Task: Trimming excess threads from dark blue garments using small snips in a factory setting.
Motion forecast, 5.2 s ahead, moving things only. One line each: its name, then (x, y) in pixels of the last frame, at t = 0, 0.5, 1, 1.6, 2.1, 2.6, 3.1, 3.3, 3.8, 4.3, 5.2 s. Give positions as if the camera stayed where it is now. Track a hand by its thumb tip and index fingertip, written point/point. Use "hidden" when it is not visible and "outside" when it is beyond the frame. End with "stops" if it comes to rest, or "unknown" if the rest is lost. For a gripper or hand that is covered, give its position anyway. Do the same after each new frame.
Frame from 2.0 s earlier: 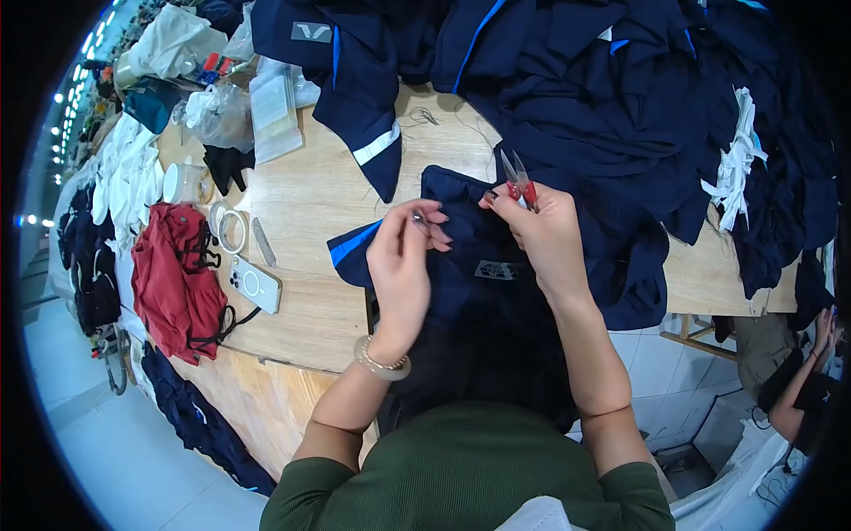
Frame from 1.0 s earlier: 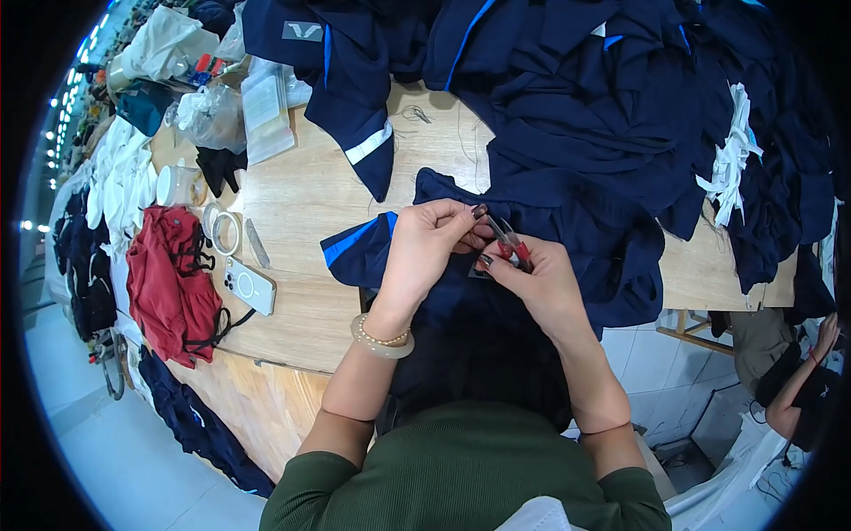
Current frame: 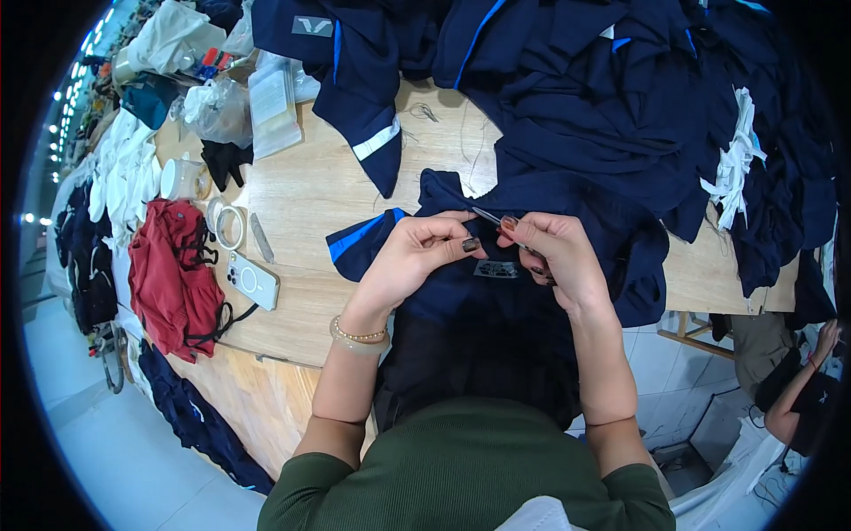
red-handled thread snips: (507, 227) (503, 230) (500, 224) (504, 212) (567, 162) (539, 159) (510, 184) (495, 191) (490, 187) (494, 186) (504, 191)
left hand: (473, 247)/(478, 254) (473, 250)/(480, 257) (474, 251)/(483, 254) (466, 252)/(473, 257) (388, 224)/(387, 225) (427, 188)/(433, 170) (446, 190)/(446, 165) (444, 186)/(447, 165) (440, 186)/(444, 166) (438, 185)/(443, 167) (436, 172)/(439, 172)
right hand: (510, 220)/(506, 243) (506, 228)/(501, 246) (505, 215)/(500, 242) (509, 206)/(504, 232) (565, 164)/(546, 170) (541, 161)/(534, 161) (505, 197)/(520, 177) (493, 201)/(506, 188) (491, 198)/(506, 188) (483, 193)/(494, 185) (505, 187)/(504, 204)

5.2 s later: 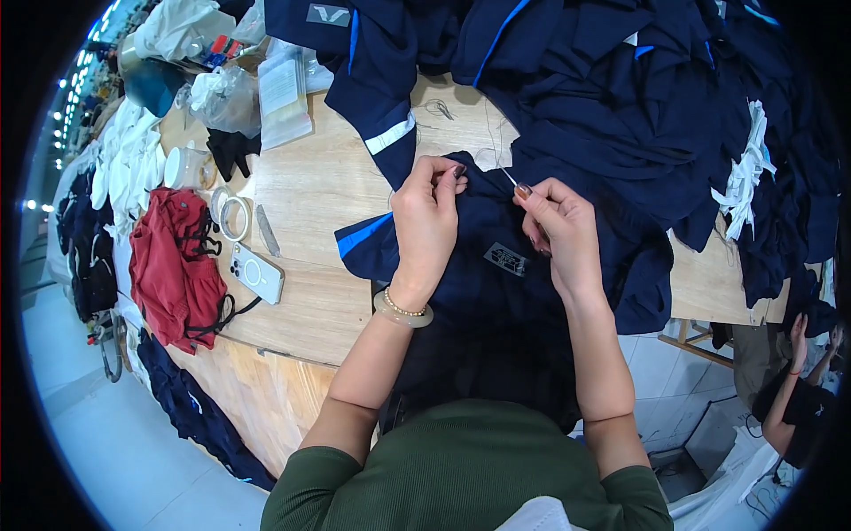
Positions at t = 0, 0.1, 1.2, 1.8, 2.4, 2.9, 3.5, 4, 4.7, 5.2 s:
red-handled thread snips: (521, 192) (517, 202) (499, 211) (525, 197) (528, 193) (528, 192) (530, 190) (508, 194) (474, 200) (472, 199)
left hand: (452, 170)/(455, 170) (452, 171)/(455, 172) (460, 178)/(458, 181) (323, 171)/(325, 156) (398, 151)/(411, 144) (444, 167)/(438, 136) (290, 132)/(291, 117) (440, 170)/(438, 161) (443, 181)/(437, 172) (443, 181)/(436, 173)
right hand: (523, 189)/(521, 206) (518, 193)/(516, 219) (505, 197)/(499, 224) (529, 182)/(517, 206) (532, 176)/(519, 197) (534, 175)/(518, 196) (535, 176)/(519, 198) (513, 184)/(501, 201) (477, 185)/(468, 208) unknown

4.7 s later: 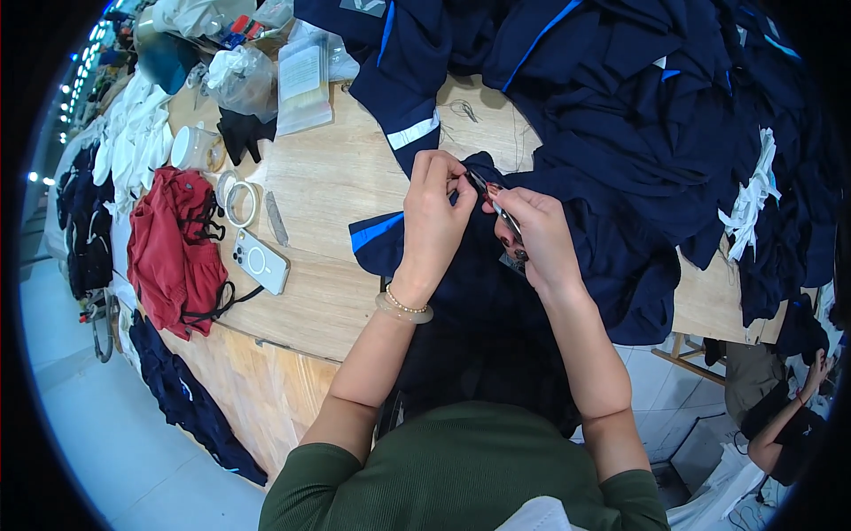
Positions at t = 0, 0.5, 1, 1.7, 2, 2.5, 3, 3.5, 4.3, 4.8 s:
red-handled thread snips: (495, 203) (492, 202) (490, 201) (475, 201) (480, 203) (593, 183) (549, 194) (482, 195) (561, 162) (574, 167)
left hand: (463, 182)/(459, 172) (464, 182)/(458, 173) (444, 181)/(439, 178) (444, 186)/(437, 181) (402, 176)/(397, 168) (453, 175)/(448, 172) (426, 166)/(435, 169) (433, 178)/(441, 178) (372, 166)/(374, 157) (410, 145)/(418, 149)

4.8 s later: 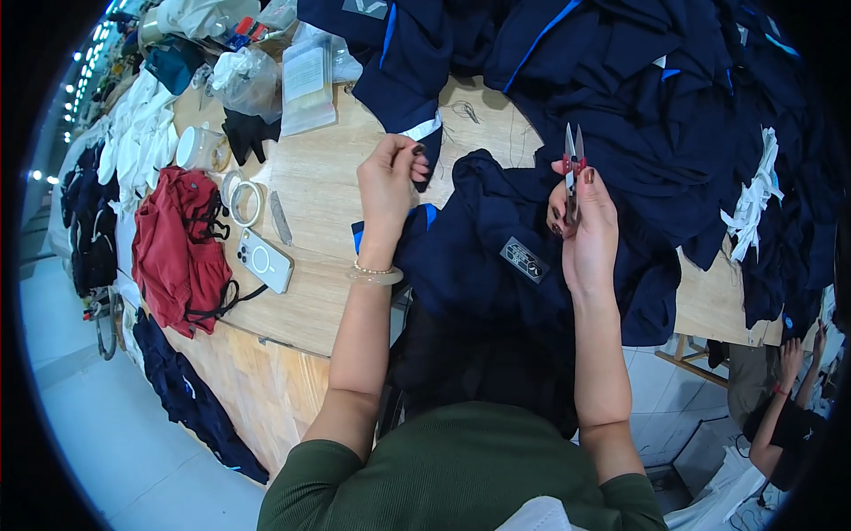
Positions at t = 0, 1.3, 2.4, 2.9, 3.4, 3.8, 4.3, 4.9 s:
red-handled thread snips: (574, 167) (580, 209) (668, 271) (699, 262) (690, 252) (691, 255) (712, 273) (659, 295)
navy track pants with blue stripe: (524, 255) (529, 249) (542, 266) (546, 265) (545, 262) (540, 260) (551, 266) (547, 263)
left hand: (413, 145)/(421, 149) (413, 148)/(417, 158) (454, 133)/(446, 129) (414, 132)/(430, 125) (432, 129)/(440, 136) (648, 253)/(644, 238) (641, 253)/(640, 257) (644, 262)/(643, 267)
right hand: (585, 171)/(555, 170) (557, 215)/(564, 222) (661, 264)/(675, 252) (688, 260)/(684, 247) (678, 242)/(673, 236) (679, 247)/(672, 239) (704, 267)/(693, 265) (671, 291)/(647, 308)

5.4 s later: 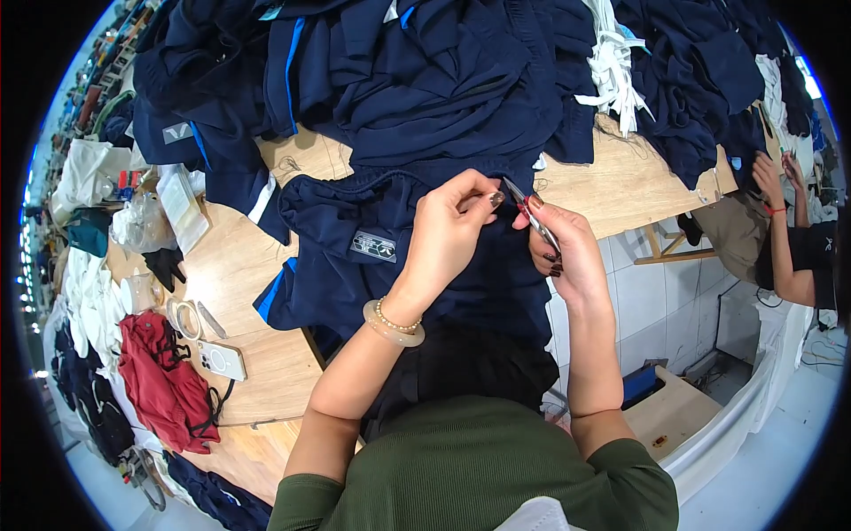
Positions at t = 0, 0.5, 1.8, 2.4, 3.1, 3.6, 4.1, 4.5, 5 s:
red-handled thread snips: (529, 212) (588, 188) (572, 223) (604, 201) (578, 176) (614, 188) (548, 195) (590, 158) (592, 155)
navy track pants with blue stripe: (419, 250) (424, 253) (428, 241) (425, 249) (425, 249) (425, 249) (421, 253) (432, 230) (430, 226)
left hand: (491, 195)/(494, 200) (225, 253)/(214, 235) (532, 199)/(536, 195) (410, 139)/(430, 133) (239, 237)/(246, 235) (282, 203)/(297, 204) (280, 205)/(295, 197) (240, 203)/(247, 192) (228, 210)/(243, 198)
right hand: (540, 198)/(524, 227) (579, 184)/(569, 183) (566, 229)/(579, 222) (601, 210)/(601, 203) (569, 176)/(564, 172) (603, 183)/(594, 182) (538, 198)/(536, 203) (585, 130)/(591, 139) (589, 130)/(592, 135)

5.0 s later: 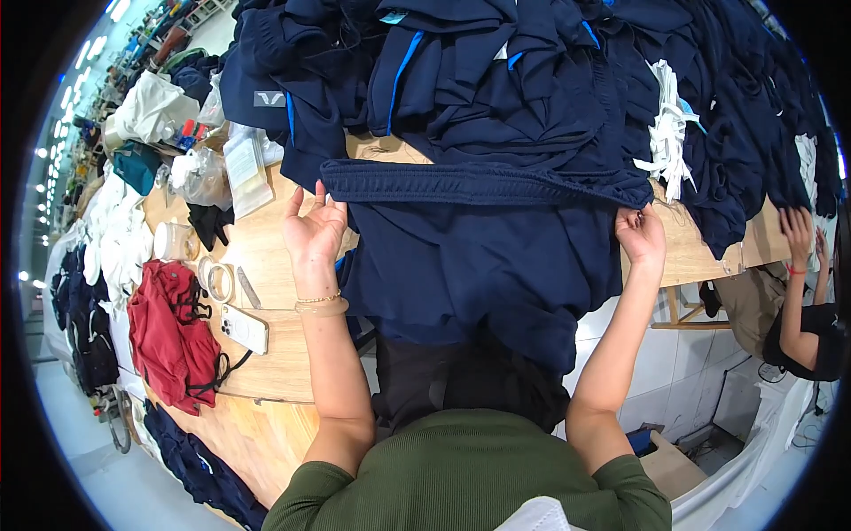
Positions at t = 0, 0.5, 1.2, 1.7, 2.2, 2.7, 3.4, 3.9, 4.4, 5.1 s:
red-handled thread snips: (638, 215) (654, 190) (662, 202) (659, 214) (607, 265) (611, 279) (626, 251) (575, 209) (547, 212) (548, 211)
navy track pants with blue stripe: (483, 252) (479, 258) (471, 263) (476, 258) (470, 272) stops
left hand: (299, 188)/(316, 181) (297, 186)/(313, 177) (285, 193)/(303, 176) (333, 213)/(317, 181) (346, 246)/(332, 255) (491, 218)/(507, 223) (475, 199)/(496, 204) (488, 205)/(499, 215) stops
right hand: (639, 192)/(641, 197) (651, 187)/(630, 177) (659, 206)/(647, 200) (629, 221)/(640, 218) (604, 257)/(612, 262) (602, 265)/(611, 275) (622, 253)/(617, 255) (571, 219)/(583, 198) (545, 228)/(558, 197) (548, 226)/(565, 197)

